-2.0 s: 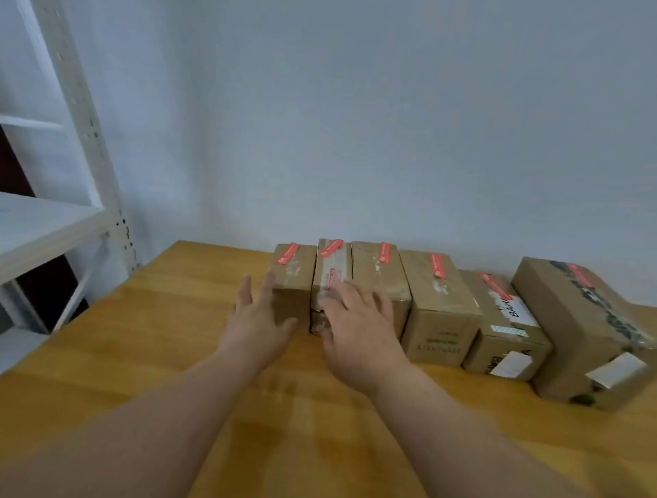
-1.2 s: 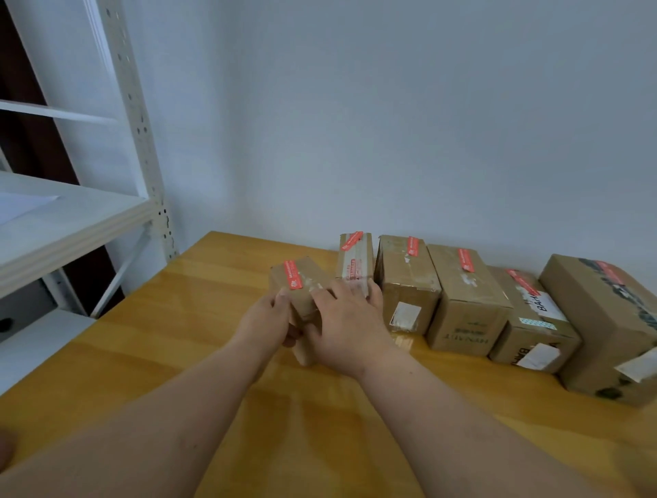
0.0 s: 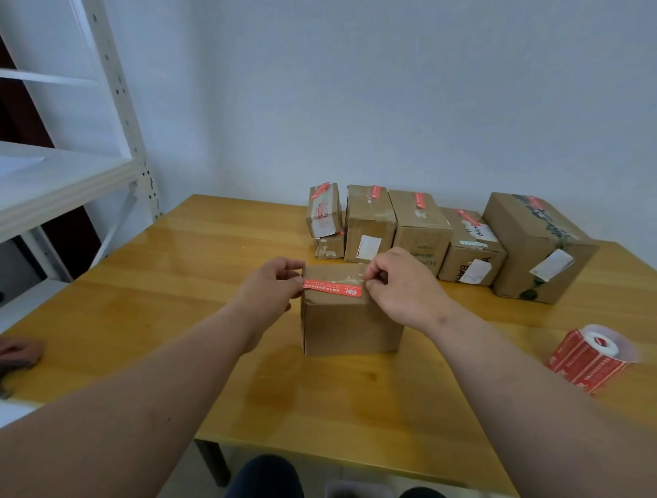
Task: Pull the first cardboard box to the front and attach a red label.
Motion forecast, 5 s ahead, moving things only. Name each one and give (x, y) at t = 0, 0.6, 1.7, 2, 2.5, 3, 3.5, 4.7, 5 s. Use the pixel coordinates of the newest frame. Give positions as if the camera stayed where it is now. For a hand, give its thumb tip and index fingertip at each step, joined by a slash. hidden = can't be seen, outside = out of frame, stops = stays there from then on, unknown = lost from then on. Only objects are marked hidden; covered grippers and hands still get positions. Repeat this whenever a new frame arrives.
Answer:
red label: (333, 287) (336, 287) (330, 269) (354, 286) (367, 253) (354, 252) (350, 276) (351, 282) (352, 282)
left hand: (302, 276)/(308, 266) (312, 278)/(301, 286) (312, 246)/(307, 259) (342, 255)/(329, 264) (324, 225)/(327, 245) (337, 259)/(332, 266) (334, 268)/(326, 273) (340, 275)/(325, 275) (335, 279)/(330, 268)
right hand: (367, 278)/(363, 279) (367, 275)/(362, 276) (380, 261)/(364, 262) (333, 258)/(331, 239) (373, 228)/(374, 230) (372, 238)/(375, 246) (372, 266)/(377, 276) (371, 275)/(380, 278) (372, 278)/(377, 260)

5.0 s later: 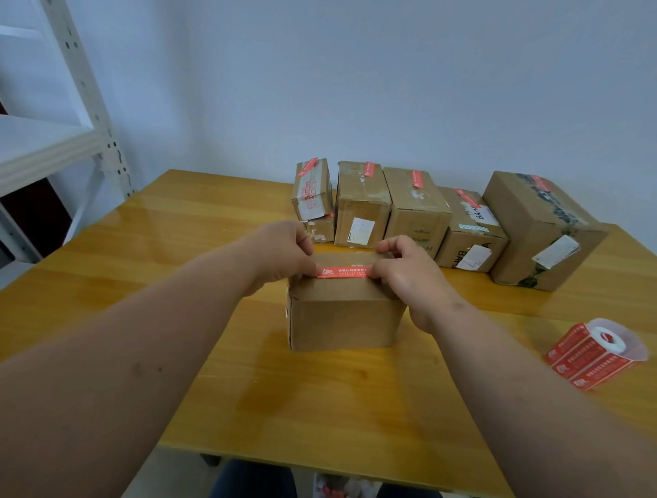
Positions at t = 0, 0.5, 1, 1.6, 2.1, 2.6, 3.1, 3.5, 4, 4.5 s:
brown cardboard box: (344, 305) (344, 306) (343, 312) (343, 313) (344, 315) (340, 313) (365, 303) (375, 317) (356, 314) (348, 317)
red label: hidden hidden hidden hidden hidden hidden (343, 346) (344, 322) (356, 298) (361, 299)
left hand: (323, 270)/(318, 257) (340, 269)/(319, 257) (343, 270)/(322, 253) (326, 261)/(320, 253) (324, 284)/(316, 252) (308, 277)/(309, 251) (353, 265)/(329, 227) (345, 299)/(336, 271) (350, 300)/(328, 334) (352, 298)/(328, 249)
right hand: (364, 268)/(371, 248) (359, 267)/(370, 246) (350, 273)/(368, 268) (367, 271)/(366, 268) (363, 289)/(366, 267) (373, 305)/(371, 263) (392, 245)/(384, 277) (416, 256)/(399, 309) (391, 298)/(385, 289) (376, 295)/(366, 278)

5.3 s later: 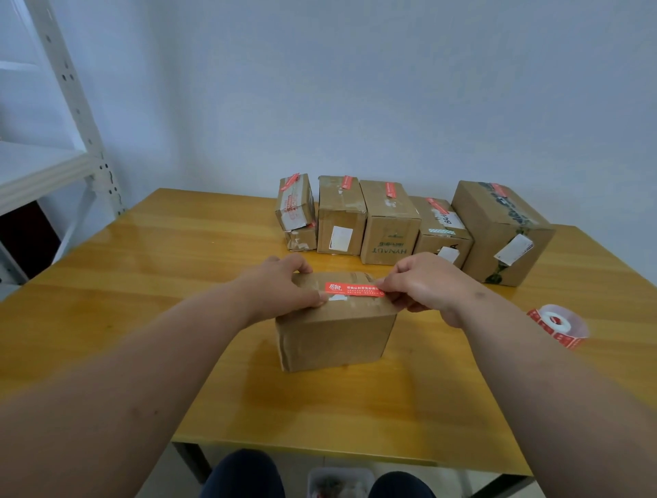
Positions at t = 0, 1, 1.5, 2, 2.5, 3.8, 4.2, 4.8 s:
red label: (354, 290) (354, 289) (352, 289) (350, 281) (348, 281) (336, 281) (332, 290) (331, 294)
left hand: (331, 296)/(315, 276) (330, 295)/(313, 273) (330, 295)/(313, 275) (330, 296)/(312, 272) (332, 298)/(312, 272) (314, 275)/(307, 289) (314, 281)/(300, 297) (314, 278)/(300, 291)
right hand: (372, 281)/(379, 292) (366, 267)/(385, 285) (372, 279)/(382, 286) (367, 268)/(375, 272) (365, 267)/(370, 270) (353, 269)/(363, 273) (349, 274)/(361, 282) (346, 280)/(353, 288)

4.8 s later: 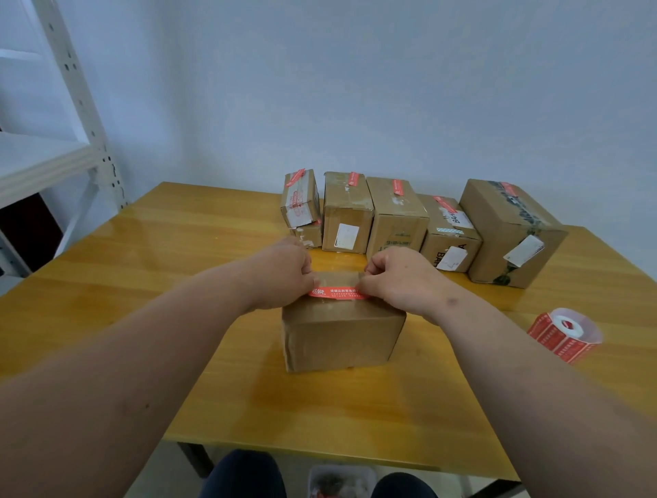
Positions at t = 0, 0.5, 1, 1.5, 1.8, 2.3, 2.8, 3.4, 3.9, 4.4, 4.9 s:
brown cardboard box: (342, 325) (342, 325) (343, 328) (343, 329) (343, 329) (343, 329) (343, 330) (334, 327) (294, 301) (252, 250) (237, 215)
red label: (338, 294) (339, 295) (336, 297) (346, 299) (342, 299) (342, 301) (341, 302) (339, 301) (292, 273) (247, 226) (235, 194)
left hand: (321, 277)/(307, 291) (322, 280)/(310, 287) (340, 288)/(320, 266) (340, 299)/(326, 268) (339, 298)/(325, 268) (320, 293)/(321, 268) (314, 308)/(322, 275) (318, 295)/(311, 264) (289, 259)/(266, 241) (267, 241)/(240, 222) (239, 216)/(235, 211)
right hand: (354, 280)/(360, 288) (355, 284)/(368, 281) (335, 286)/(357, 268) (342, 299)/(350, 276) (345, 300)/(350, 280) (358, 294)/(350, 282) (353, 299)/(346, 280) (353, 318)/(346, 280) (302, 320)/(318, 263) (272, 261)/(283, 224) (279, 204)/(294, 190)

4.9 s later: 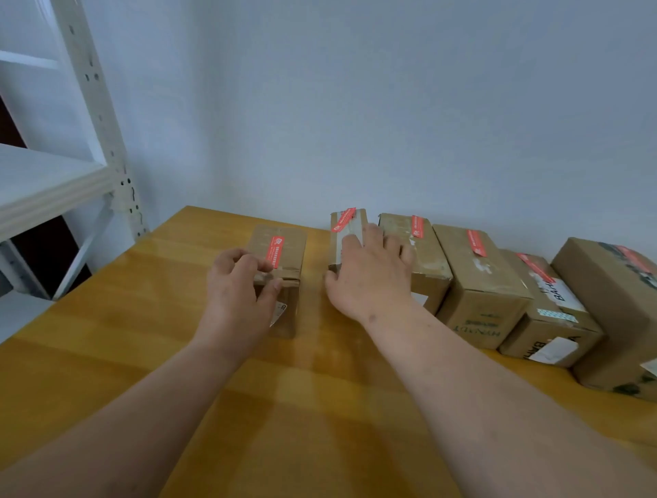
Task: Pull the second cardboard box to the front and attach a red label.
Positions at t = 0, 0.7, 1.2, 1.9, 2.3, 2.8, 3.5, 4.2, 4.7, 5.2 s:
brown cardboard box: (275, 277) (295, 279) (294, 308) stops
slim cardboard box with white tape: (349, 241) (377, 242) outside outside outside outside outside stops
red label: (275, 252) (290, 253) (297, 274) stops
red label: (344, 220) (342, 207) (392, 451) (385, 473) (393, 485) (401, 446) (421, 447) (420, 461) stops
left hand: (278, 280)/(273, 272) (300, 272)/(288, 248) outside/(394, 391) outside/(377, 463) (389, 475)/(386, 480) (394, 462)/(390, 472) (416, 458)/(406, 460) (413, 459)/(401, 462) (410, 461)/(399, 467) (410, 460)/(395, 466)
right hand: (330, 265)/(348, 243) (397, 266)/(407, 228) outside/(536, 454) outside/(441, 463) outside/(441, 466) outside/(439, 466) (477, 481)/outside (472, 477)/outside stops

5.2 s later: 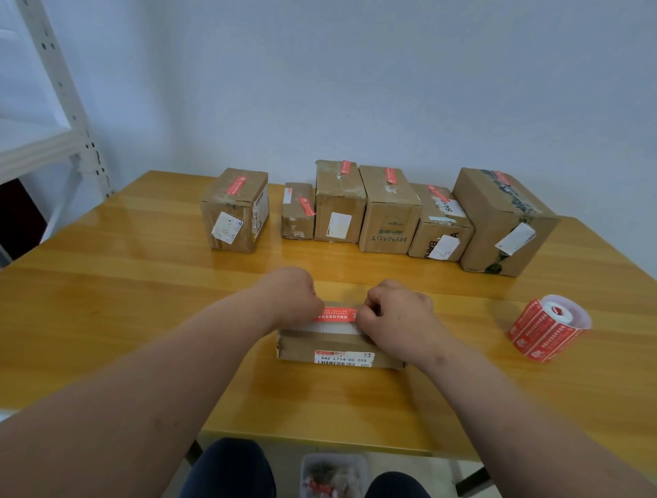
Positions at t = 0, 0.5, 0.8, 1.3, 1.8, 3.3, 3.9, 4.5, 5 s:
left hand: (321, 300)/(313, 306) (323, 305)/(314, 309) (324, 310)/(315, 312) (329, 305)/(321, 301) (330, 316)/(317, 296) (313, 327)/(319, 292) (309, 315)/(315, 292) (315, 314)/(316, 292) (316, 321)/(317, 292)
right hand: (360, 302)/(367, 319) (361, 307)/(369, 323) (357, 310)/(374, 311) (355, 309)/(362, 309) (338, 319)/(358, 312) (359, 322)/(354, 315) (371, 310)/(359, 313) (357, 321)/(356, 316) (347, 339)/(351, 297)

